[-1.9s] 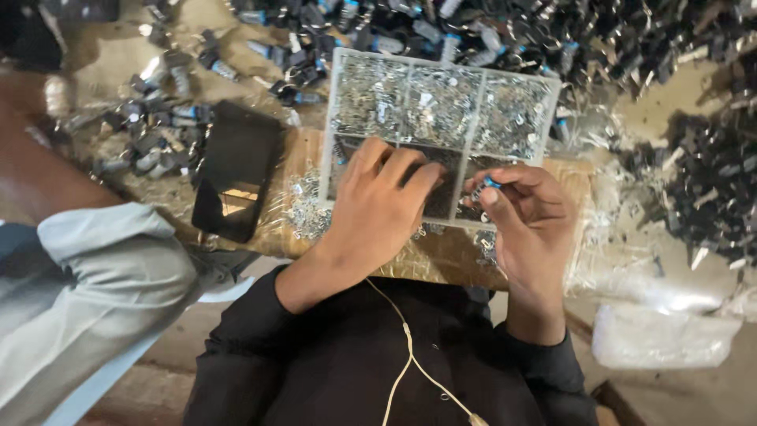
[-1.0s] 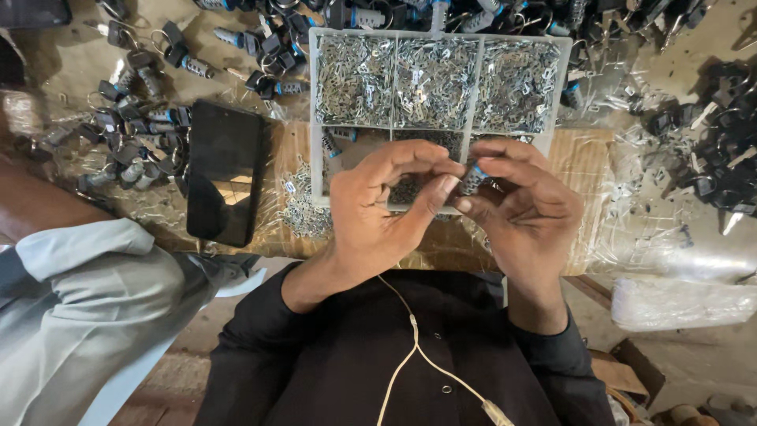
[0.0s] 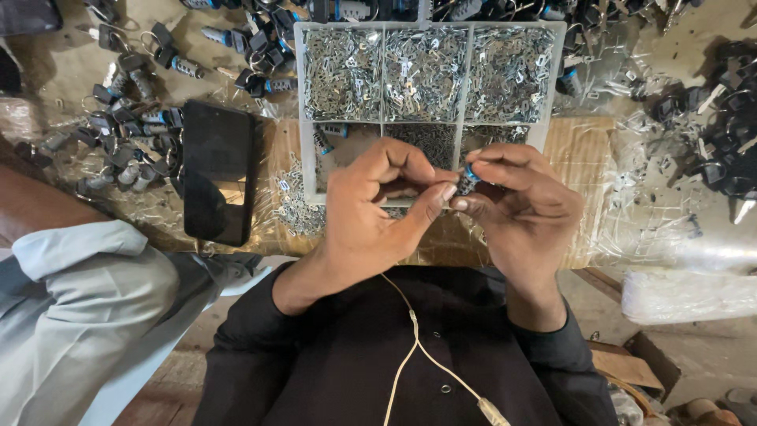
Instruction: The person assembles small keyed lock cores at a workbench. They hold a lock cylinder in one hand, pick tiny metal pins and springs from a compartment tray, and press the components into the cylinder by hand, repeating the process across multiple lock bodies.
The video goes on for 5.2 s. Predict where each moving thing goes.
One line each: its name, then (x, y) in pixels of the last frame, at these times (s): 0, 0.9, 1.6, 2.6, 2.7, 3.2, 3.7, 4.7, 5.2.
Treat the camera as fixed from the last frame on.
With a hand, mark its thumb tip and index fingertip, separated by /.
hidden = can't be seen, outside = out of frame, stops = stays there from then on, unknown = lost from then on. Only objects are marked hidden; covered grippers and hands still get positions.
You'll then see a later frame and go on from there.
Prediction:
grey lock cylinder with blue cap: (467, 180) (483, 172) (473, 166) (474, 169) (473, 171) (462, 180) (461, 179) (461, 178) (483, 164)
left hand: (443, 189)/(423, 175) (424, 171)/(428, 152) (418, 166)/(413, 153) (427, 165)/(420, 159) (429, 169)/(423, 162) (452, 183)/(444, 170) (444, 183)/(437, 171) (441, 186)/(435, 173) (425, 163)/(428, 145)
right hand: (459, 200)/(476, 170) (472, 193)/(495, 152) (472, 181)/(484, 148) (465, 195)/(486, 157) (464, 194)/(487, 155) (457, 196)/(475, 170) (451, 195)/(471, 170) (449, 193)/(471, 172) (468, 187)/(494, 151)

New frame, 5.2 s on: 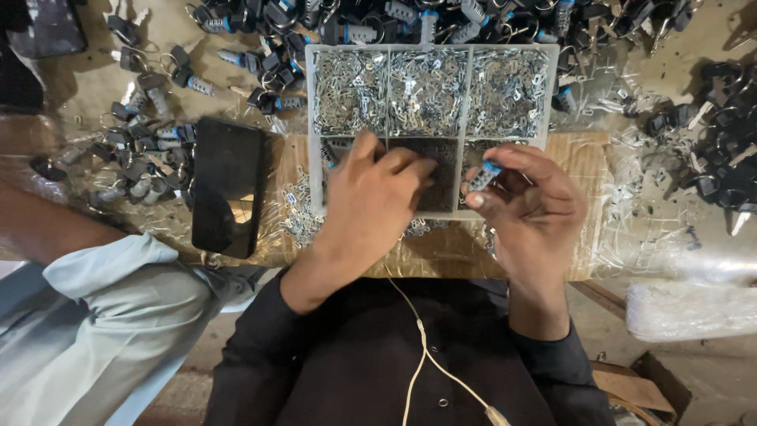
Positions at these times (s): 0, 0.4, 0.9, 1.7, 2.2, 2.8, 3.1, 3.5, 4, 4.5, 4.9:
grey lock cylinder with blue cap: (484, 178) (470, 184) (468, 184) (521, 286) (505, 303) (593, 260) (561, 290) (427, 318) (432, 302) (449, 301) (448, 305)
left hand: (427, 177)/(430, 159) (445, 186)/(439, 176) (429, 186)/(410, 175) (589, 202)/(587, 200) (590, 226)/(596, 210) (488, 275)/(512, 258) (421, 286)/(438, 276) (361, 283)/(367, 262) (392, 264)/(366, 222) (373, 289)/(376, 276) (435, 307)/(439, 297)
right hand: (470, 200)/(494, 165) (457, 202)/(485, 175) (457, 202)/(482, 174) (506, 300)/(536, 278) (494, 316)/(521, 299) (577, 274)/(620, 260) (543, 303)/(585, 281) (432, 332)/(433, 303) (434, 321)/(438, 289) (444, 322)/(456, 288) (443, 320)/(453, 291)

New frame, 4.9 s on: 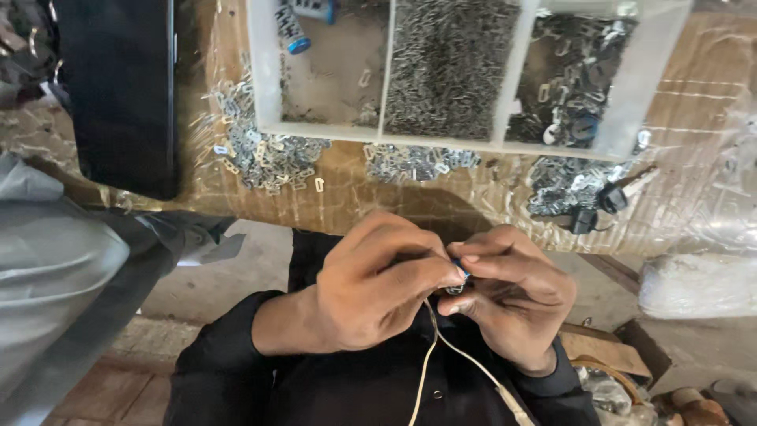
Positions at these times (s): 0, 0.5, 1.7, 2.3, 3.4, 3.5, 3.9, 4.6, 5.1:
grey lock cylinder with blue cap: (457, 278) (503, 302) (478, 284) (428, 291) (423, 291) (435, 266) (454, 284) (456, 286) (414, 312)
left hand: (441, 282)/(451, 272) (466, 268)/(494, 233) (402, 258)/(414, 249) (404, 288)/(409, 265) (404, 303)/(399, 275) (369, 259)/(360, 231) (327, 231)/(342, 220) (444, 291)/(437, 286) (407, 322)/(426, 288)
right hand: (448, 296)/(465, 260) (490, 317)/(509, 285) (465, 305)/(492, 264) (433, 304)/(436, 275) (430, 304)/(434, 270) (433, 292)/(441, 253) (454, 303)/(468, 268) (452, 304)/(465, 270) (425, 318)/(431, 290)

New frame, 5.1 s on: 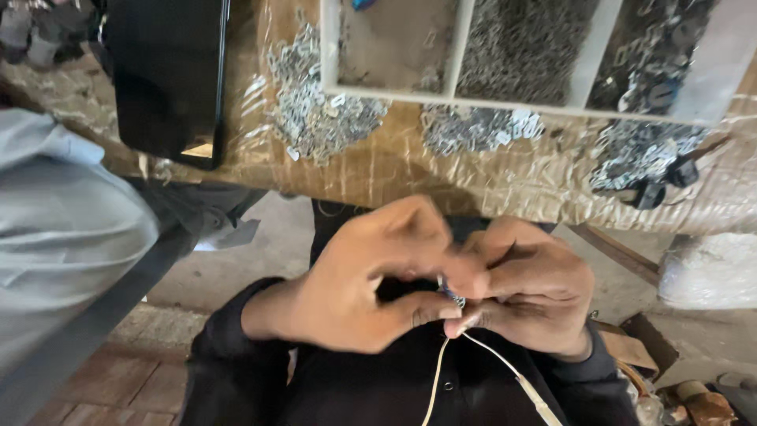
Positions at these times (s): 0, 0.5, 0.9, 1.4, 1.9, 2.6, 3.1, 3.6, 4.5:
grey lock cylinder with blue cap: (453, 293) (595, 274) (578, 292) (522, 291) (545, 302) (576, 308) (508, 264) (444, 288) (491, 247)
left hand: (453, 302)/(476, 266) (386, 236)/(384, 222) (392, 184)/(394, 178) (388, 224)/(383, 217) (421, 202)/(421, 188) (491, 241)/(508, 226) (508, 288)/(511, 267) (430, 294)/(435, 273) (410, 240)/(417, 231)
right hand: (463, 300)/(472, 270) (584, 308)/(616, 259) (570, 316)/(600, 280) (516, 316)/(536, 276) (531, 326)/(557, 289) (559, 331)/(589, 294) (501, 298)/(518, 252) (448, 307)/(454, 265) (476, 273)/(501, 225)

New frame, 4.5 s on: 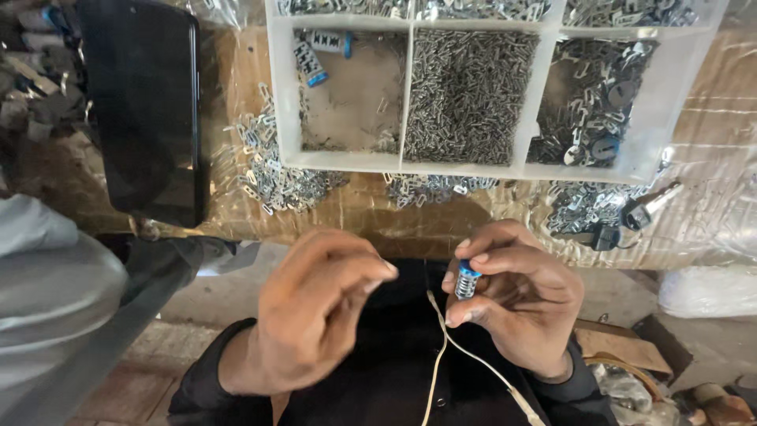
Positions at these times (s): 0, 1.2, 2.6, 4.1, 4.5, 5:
grey lock cylinder with blue cap: (467, 280) (506, 283) (475, 294) hidden hidden hidden
black-headed keys on a ring: (629, 221) (470, 273) (467, 327) hidden hidden hidden
grey lock cylinder with blue cap: (309, 65) (309, 65) (309, 65) hidden (553, 81) (598, 35)
left hand: (387, 279)/(391, 273) (460, 289)/(468, 257) (432, 308)/(454, 312) (512, 175)/(532, 142) (534, 113)/(541, 63) (461, 113)/(454, 92)
right hand: (455, 305)/(476, 260) (532, 286)/(534, 264) (486, 285)/(476, 273) (538, 144)/(525, 76) (548, 109)/(527, 63) (599, 75)/(586, 27)

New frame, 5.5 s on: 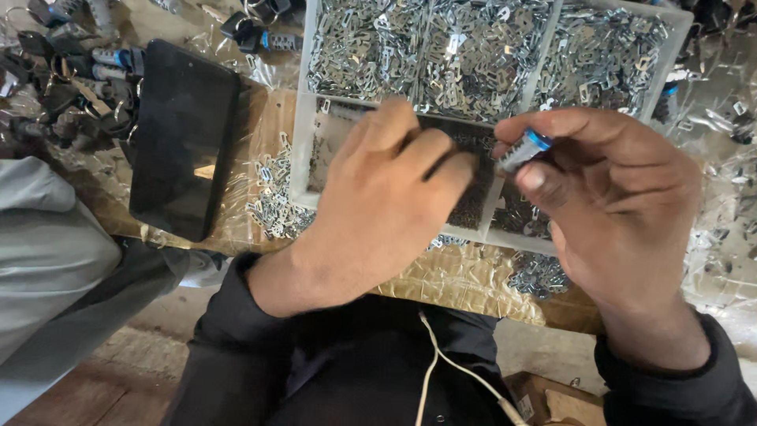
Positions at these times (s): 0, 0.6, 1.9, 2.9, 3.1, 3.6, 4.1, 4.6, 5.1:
grey lock cylinder with blue cap: (523, 150) (518, 170) (515, 190) (510, 192) (508, 192) (503, 196) (521, 169) (519, 194) (530, 160)
left hand: (450, 186)/(457, 166) (487, 184)/(485, 168) (481, 202)/(481, 180) (475, 200)/(469, 185) (473, 203)/(465, 189) (485, 204)/(470, 181) (477, 176)/(479, 161) (484, 197)/(479, 182) (461, 176)/(479, 159)
right hand: (528, 171)/(541, 126) (503, 195)/(529, 138) (511, 205)/(539, 180) (510, 206)/(530, 184) (509, 202)/(526, 185) (507, 205)/(525, 180) (514, 191)/(545, 151) (513, 198)/(542, 180) (512, 188)/(553, 147)

